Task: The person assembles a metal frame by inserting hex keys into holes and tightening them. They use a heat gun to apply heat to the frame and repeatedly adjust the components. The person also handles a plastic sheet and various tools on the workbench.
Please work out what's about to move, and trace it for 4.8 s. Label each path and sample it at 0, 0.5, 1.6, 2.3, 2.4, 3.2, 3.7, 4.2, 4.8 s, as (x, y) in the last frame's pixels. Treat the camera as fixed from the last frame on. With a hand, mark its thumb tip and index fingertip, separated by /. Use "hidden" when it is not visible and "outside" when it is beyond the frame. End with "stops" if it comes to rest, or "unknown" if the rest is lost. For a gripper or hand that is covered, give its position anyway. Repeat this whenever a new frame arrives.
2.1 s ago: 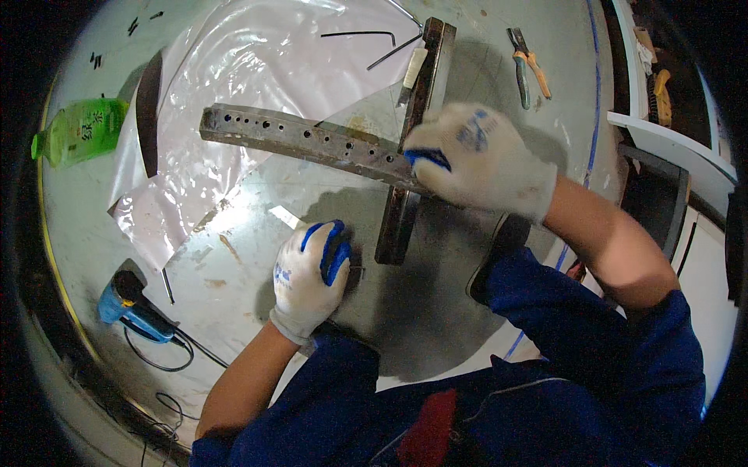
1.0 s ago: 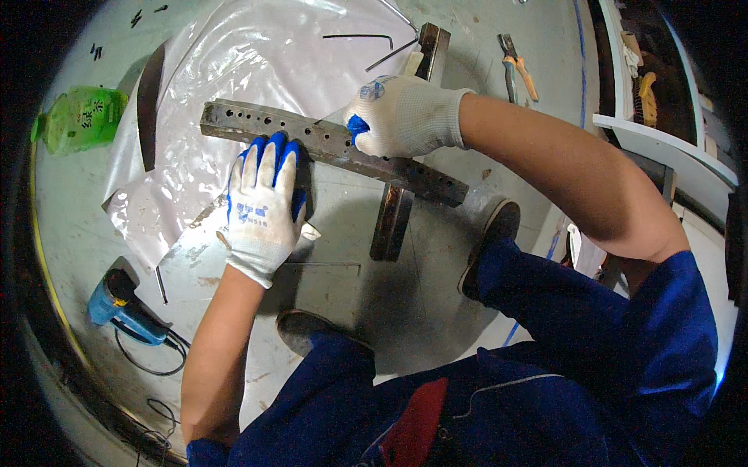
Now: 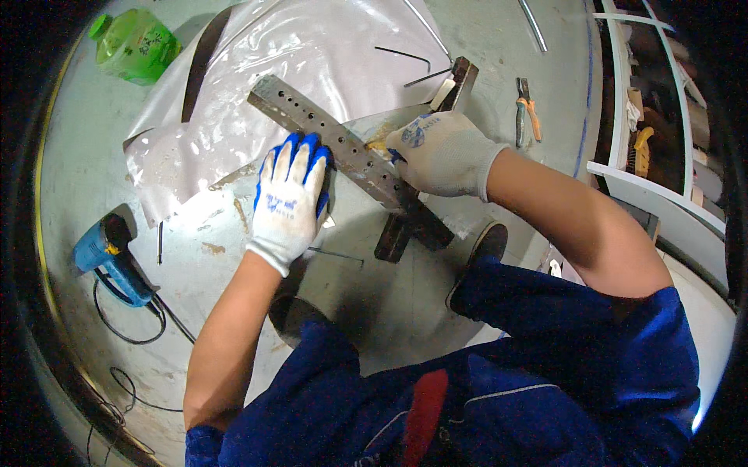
perforated metal bar: (353, 160) (359, 156) (367, 169) (359, 162) (357, 160) (357, 174) stops
rusty dark metal bar: (444, 107) (444, 107) (439, 142) (437, 152) (436, 153) (466, 157) stops
small silver hex key: hidden hidden hidden (382, 179) (378, 177) hidden hidden hidden (395, 6)
left hand: (320, 197)/(320, 152) (354, 283)/(361, 257) (399, 268)/(403, 228) (385, 266)/(383, 232) (384, 266)/(379, 237) (317, 246)/(298, 209) (258, 242)/(237, 202) (218, 198)/(165, 132) unknown
right hand: (404, 161)/(408, 155) (390, 160)/(397, 151) (391, 186)/(396, 182) (400, 191)/(404, 188) (399, 191)/(402, 187) (366, 187)/(365, 184) (401, 154)/(388, 141) (378, 114)/(369, 101) (426, 29)/(409, 33)

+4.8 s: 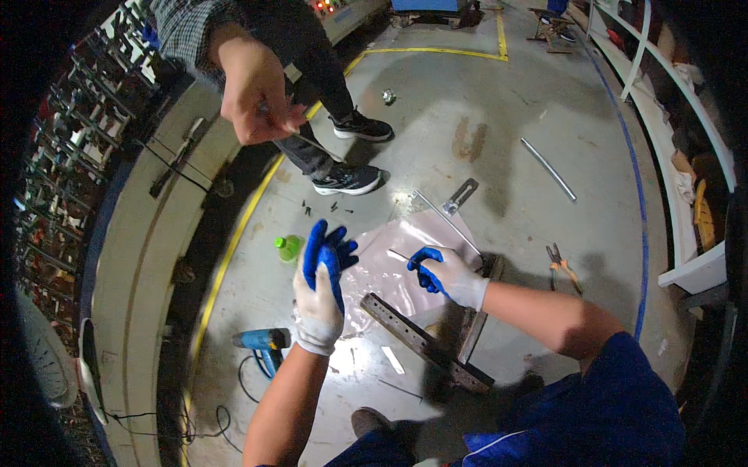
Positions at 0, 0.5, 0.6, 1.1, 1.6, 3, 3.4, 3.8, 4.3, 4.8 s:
blue heat gun: (263, 342) (263, 342) (263, 342) (263, 342) (263, 342) (254, 354) (379, 375) (444, 397) (428, 394) (417, 394)
small silver hex key: (400, 257) (413, 275) (415, 278) (426, 280) (444, 294) (445, 310) (448, 333) (452, 360) (438, 363) (427, 372)
thin silver hex key: (313, 144) (313, 144) (313, 144) (349, 275) (410, 286) (423, 278) stops
left hand: (324, 256)/(325, 223) (315, 262)/(329, 231) (304, 258)/(326, 225) (367, 282)/(375, 278) (426, 305)/(419, 301) (267, 384)/(253, 372) (366, 423)/(357, 394) (424, 438)/(416, 408) (408, 441)/(395, 406) (399, 441)/(380, 411)
right hand: (419, 264)/(409, 270) (411, 285)/(407, 289) (426, 283)/(422, 288) (438, 285)/(435, 292) (452, 299)/(454, 301) (458, 313)/(460, 313) (420, 325)/(419, 332) (440, 366)/(441, 383) (423, 368)/(421, 392) (410, 378)/(408, 391)

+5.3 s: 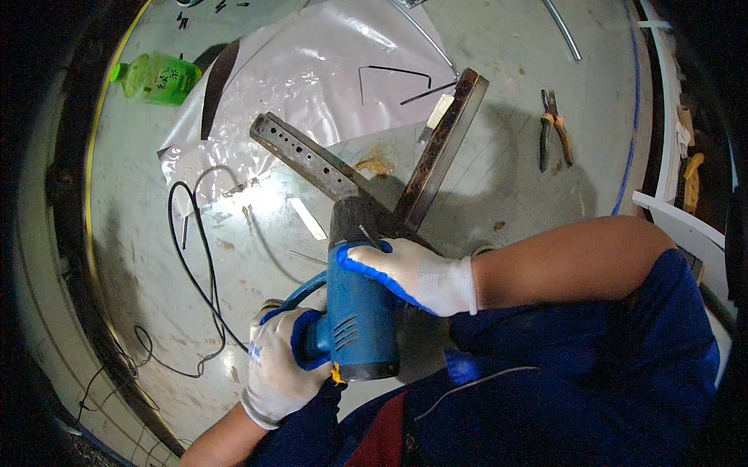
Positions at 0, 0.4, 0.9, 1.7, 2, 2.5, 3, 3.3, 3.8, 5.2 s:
blue heat gun: (360, 298) (279, 288) (281, 278) (279, 262) (269, 255) (287, 271) (289, 277) (266, 285) (256, 278) (281, 280)
small silver hex key: (369, 237) (391, 212) (380, 196) hidden hidden hidden hidden hidden hidden hidden
left hand: (334, 359)/(308, 315) (259, 323)/(281, 308) (306, 349)/(307, 314) (316, 334)/(319, 291) (318, 324)/(320, 281) (305, 323)/(305, 289) (312, 321)/(297, 283) (314, 324)/(298, 281) (306, 314)/(308, 278) (309, 321)/(305, 285)
right hand: (345, 246)/(344, 269) (414, 216)/(418, 215) (405, 205)/(399, 188) (371, 205)/(377, 196) (366, 202)/(369, 194) (349, 214)/(353, 211) (366, 198)/(371, 187) (372, 207)/(380, 199) (353, 203)/(359, 199) (358, 195)/(367, 192)

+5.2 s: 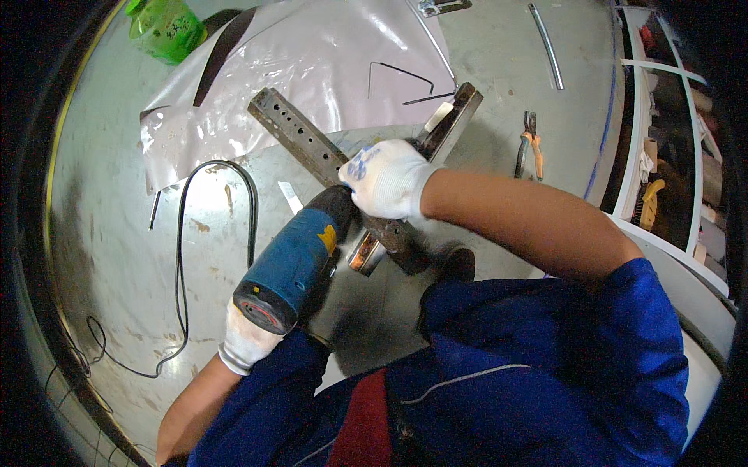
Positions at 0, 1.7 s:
blue heat gun: (293, 260) (320, 206)
left hand: (290, 312)/(285, 273) (295, 266)/(279, 241)
right hand: (356, 184)/(361, 182) (442, 192)/(430, 180)

